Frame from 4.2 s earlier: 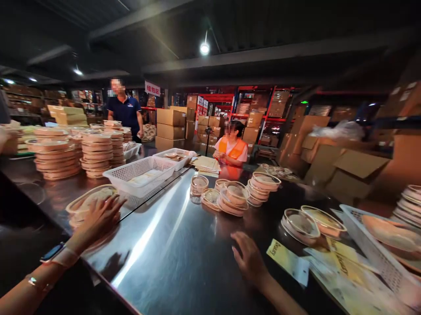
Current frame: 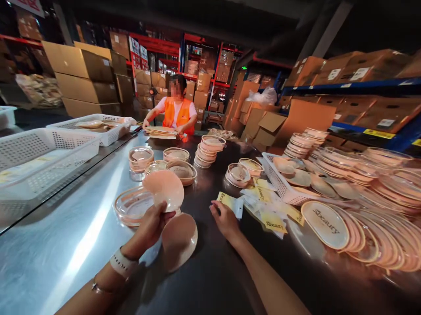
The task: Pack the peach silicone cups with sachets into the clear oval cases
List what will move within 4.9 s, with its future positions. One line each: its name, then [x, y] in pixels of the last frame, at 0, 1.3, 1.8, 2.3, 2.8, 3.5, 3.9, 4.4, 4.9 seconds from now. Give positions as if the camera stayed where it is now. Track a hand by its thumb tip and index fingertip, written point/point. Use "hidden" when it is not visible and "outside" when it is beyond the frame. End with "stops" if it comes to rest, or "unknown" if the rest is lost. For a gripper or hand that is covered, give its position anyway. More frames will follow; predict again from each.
pair of peach silicone cups: [171, 217] [181, 233] [117, 239] [168, 227] [179, 273] [179, 275] [179, 276] [178, 274] [178, 216]
yellow and white sachet: [230, 204] [220, 204] [217, 204] [215, 198] [194, 215] [194, 212] [194, 213] [191, 213] [184, 194]
left hand: [169, 202]/[170, 204] [181, 209]/[178, 216] [149, 191]/[148, 209] [174, 203]/[178, 207] [185, 212]/[188, 217] [185, 216]/[192, 210] [186, 218]/[194, 213] [187, 222]/[190, 211] [185, 218]/[186, 207]
right hand: [209, 206]/[208, 203] [222, 211]/[220, 207] [221, 209]/[218, 206] [220, 200]/[216, 200] [207, 220]/[198, 215] [205, 221]/[197, 217] [200, 223]/[195, 219] [197, 227]/[190, 223] [194, 225]/[199, 210]

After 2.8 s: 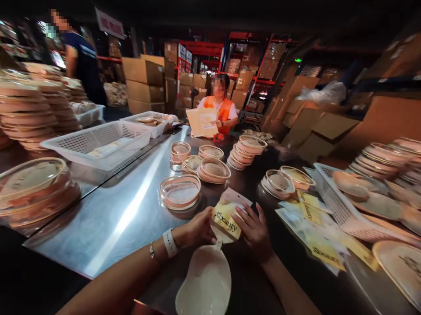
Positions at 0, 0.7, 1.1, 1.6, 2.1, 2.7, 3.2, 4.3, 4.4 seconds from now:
clear oval case with peach trim: [180, 192] [180, 192] [180, 192] [180, 192] [180, 192] [183, 189] [207, 202] [233, 212] [232, 209]
pair of peach silicone cups: [208, 267] [208, 268] [208, 269] [208, 267] [211, 212] [228, 210] [253, 207] hidden hidden
yellow and white sachet: [230, 215] [232, 213] [231, 213] [229, 212] [222, 192] [220, 223] hidden hidden hidden
left hand: [218, 210]/[220, 217] [219, 214]/[224, 210] [219, 216]/[226, 213] [220, 220]/[223, 211] [218, 216]/[219, 205] [191, 197]/[191, 186] [198, 200]/[203, 196] [221, 232]/[218, 195] unknown
right hand: [240, 225]/[229, 217] [238, 225]/[229, 219] [232, 225]/[227, 220] [229, 229]/[222, 222] [227, 226]/[231, 212] [238, 223]/[229, 217] [248, 218]/[251, 203] [223, 226]/[216, 235] [229, 223]/[226, 237]

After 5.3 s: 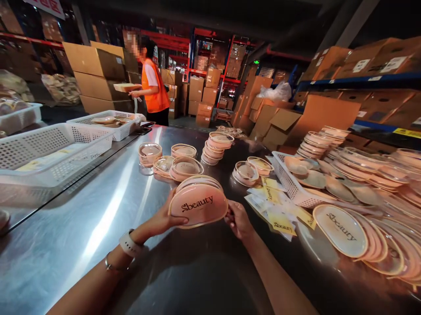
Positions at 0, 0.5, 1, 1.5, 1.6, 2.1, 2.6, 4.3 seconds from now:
clear oval case with peach trim: [198, 203] [196, 204] [195, 202] [193, 198] [179, 181] [187, 190] [194, 200] hidden
left hand: [188, 219]/[186, 185] [187, 218]/[192, 194] [187, 215]/[192, 199] [186, 209]/[178, 188] [176, 195]/[160, 180] [179, 201]/[180, 183] [184, 210]/[187, 191] unknown
right hand: [224, 200]/[229, 212] [224, 198]/[228, 214] [224, 197]/[224, 214] [220, 198]/[222, 213] [232, 192]/[230, 206] [217, 205]/[216, 195] [226, 215]/[225, 206] [250, 238]/[244, 230]

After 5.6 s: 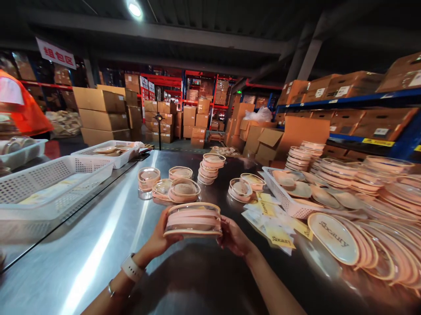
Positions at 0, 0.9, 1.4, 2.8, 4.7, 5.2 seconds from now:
clear oval case with peach trim: [193, 221] [193, 221] [103, 193] outside stops
clear oval case with peach trim: [184, 191] [184, 191] [184, 191] hidden [185, 219] [191, 226]
left hand: [183, 236]/[176, 207] [181, 226]/[184, 215] [69, 215]/[84, 200] unknown
right hand: [218, 219]/[213, 223] [207, 226]/[214, 241] [183, 254]/[187, 268] [199, 227]/[202, 212] unknown

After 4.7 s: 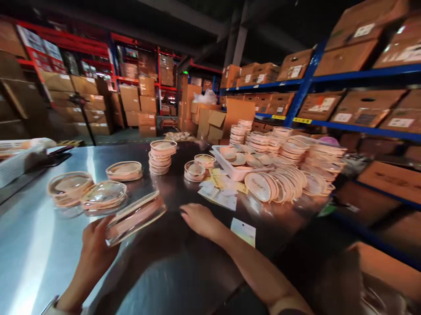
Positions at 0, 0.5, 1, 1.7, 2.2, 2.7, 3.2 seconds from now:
clear oval case with peach trim: [136, 218] [146, 222] [143, 217] [140, 206] [136, 205] [142, 202] [142, 202]
pile of yellow and white sachets: [220, 190] [220, 190] [219, 192] [208, 239] [203, 252] [193, 227] hidden
left hand: [119, 229]/[115, 216] [120, 237]/[135, 220] [121, 233]/[130, 218] [123, 227]/[123, 212] [117, 222]/[116, 209] outside outside

